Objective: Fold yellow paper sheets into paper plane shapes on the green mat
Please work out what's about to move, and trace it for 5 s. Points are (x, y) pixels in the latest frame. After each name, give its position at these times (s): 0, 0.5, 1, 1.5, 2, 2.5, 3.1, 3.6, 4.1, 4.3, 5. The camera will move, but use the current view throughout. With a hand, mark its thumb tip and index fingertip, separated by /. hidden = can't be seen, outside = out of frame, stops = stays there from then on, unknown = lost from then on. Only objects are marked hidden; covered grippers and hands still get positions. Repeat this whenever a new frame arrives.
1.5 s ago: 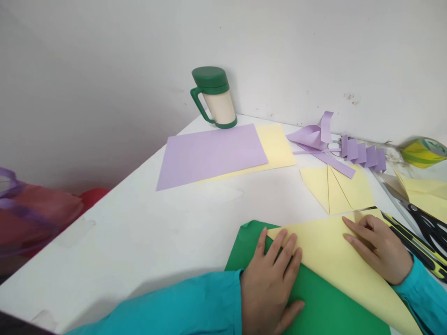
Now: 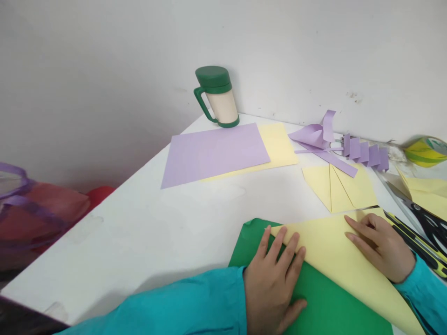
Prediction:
left hand: (308, 304)/(306, 250) (307, 304)/(305, 252) (303, 303)/(305, 251) (304, 304)/(305, 251) (299, 307)/(303, 244) (297, 299)/(308, 246) (295, 291)/(309, 245) stops

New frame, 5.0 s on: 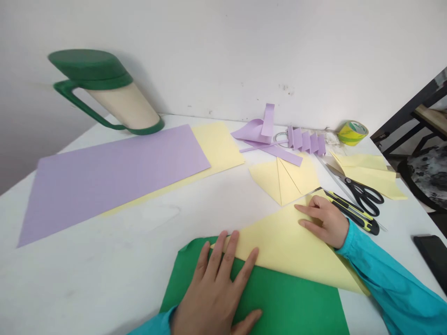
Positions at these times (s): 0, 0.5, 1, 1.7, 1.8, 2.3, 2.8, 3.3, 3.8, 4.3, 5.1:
large yellow paper sheet with diagonal fold: (295, 244) (295, 244) (296, 240) (310, 237) (311, 237) (313, 236) (313, 236) (313, 234) (314, 235) (313, 233) (312, 239)
left hand: (255, 299)/(261, 248) (254, 300)/(261, 250) (256, 298)/(269, 258) (263, 311)/(270, 257) (263, 311)/(270, 259) (259, 309)/(267, 254) (243, 303)/(235, 240) (245, 286)/(218, 228) outside/(267, 278) (216, 256)/(222, 224) (217, 253)/(220, 222)
right hand: (301, 220)/(295, 207) (301, 221)/(294, 207) (301, 306)/(301, 242) (244, 325)/(258, 254) (245, 323)/(258, 254) outside/(272, 258) (270, 321)/(277, 261) (268, 330)/(280, 266) (264, 333)/(280, 266) (272, 312)/(280, 267) (282, 313)/(283, 270)

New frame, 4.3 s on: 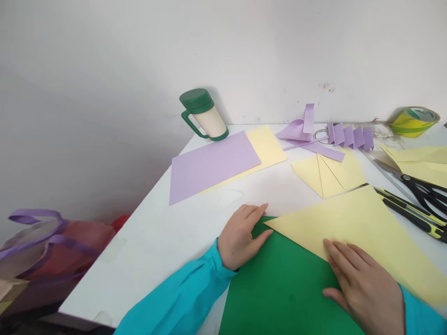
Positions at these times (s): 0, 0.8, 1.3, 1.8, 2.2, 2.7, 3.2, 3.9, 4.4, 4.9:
left hand: (270, 229)/(273, 206) (270, 226)/(271, 204) (277, 228)/(271, 204) (275, 221)/(271, 216) (281, 222)/(276, 214) (282, 226)/(278, 226) (279, 229)/(283, 228) (280, 223)/(282, 226) (269, 212)/(274, 226) (277, 222)/(276, 228)
right hand: (316, 285)/(322, 252) (327, 283)/(325, 255) (326, 279)/(325, 253) (327, 282)/(327, 254) (324, 280)/(325, 257) (321, 264)/(316, 245) (275, 225)/(288, 227) (278, 219)/(283, 229) stops

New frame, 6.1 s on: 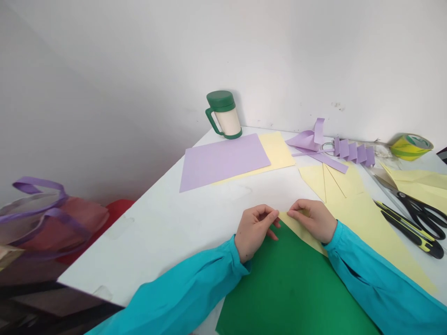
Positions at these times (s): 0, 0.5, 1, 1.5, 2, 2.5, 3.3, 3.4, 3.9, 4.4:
large yellow paper sheet with diagonal fold: (359, 225) (356, 227) (356, 227) (355, 231) (349, 229) (349, 229) (350, 230) (352, 230) (354, 231) (356, 231)
left hand: (282, 211)/(279, 221) (295, 256)/(292, 232) (300, 262)/(289, 226) (297, 261)/(292, 229) (293, 255)/(298, 231) (292, 256)/(297, 232) (295, 258)/(290, 226) (296, 260)/(287, 226) (300, 264)/(300, 234) (296, 263)/(303, 237)
right hand: (288, 212)/(289, 217) (284, 214)/(285, 218) (285, 215)/(283, 213) (297, 264)/(293, 240) (322, 250)/(328, 219) (322, 250)/(331, 220) (320, 245)/(334, 221) (317, 239)/(335, 222) (304, 233)/(335, 221) (307, 236)/(332, 225)

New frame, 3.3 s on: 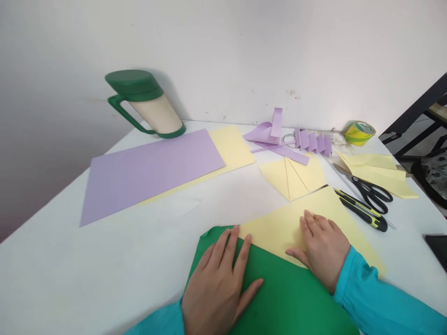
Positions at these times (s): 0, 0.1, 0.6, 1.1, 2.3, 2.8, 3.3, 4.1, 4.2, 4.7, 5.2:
left hand: (259, 273)/(251, 237) (260, 275)/(248, 238) (265, 278)/(263, 243) (260, 278)/(266, 246) (248, 257)/(229, 226) (258, 273)/(250, 245) (251, 257)/(237, 235) (257, 269)/(258, 242) (256, 264)/(259, 241) (263, 281)/(273, 248) (265, 288)/(274, 248)
right hand: (286, 248)/(300, 218) (283, 243)/(300, 218) (268, 241)/(300, 218) (272, 243)/(297, 223) (273, 246)/(298, 227) (273, 246)/(297, 227) (273, 247)/(298, 227) (280, 261)/(266, 252) (287, 261)/(271, 251) (298, 279)/(277, 252) (296, 274)/(277, 252)

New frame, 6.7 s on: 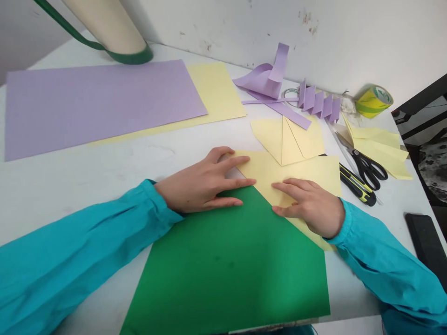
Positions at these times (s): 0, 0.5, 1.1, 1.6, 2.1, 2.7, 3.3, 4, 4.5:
left hand: (240, 200)/(254, 183) (240, 200)/(254, 184) (241, 199)/(252, 183) (231, 175)/(243, 169) (254, 167)/(250, 147) (255, 174)/(251, 147) (255, 176)/(253, 148) (256, 183)/(250, 149) (259, 291)/(282, 230)
right hand: (283, 211)/(270, 211) (289, 219)/(281, 221) (302, 225)/(291, 233) (293, 220)/(275, 225) (283, 213)/(266, 216) (285, 227)/(272, 233) (293, 211)/(267, 215) (280, 232)/(270, 240) (280, 235)/(275, 245)

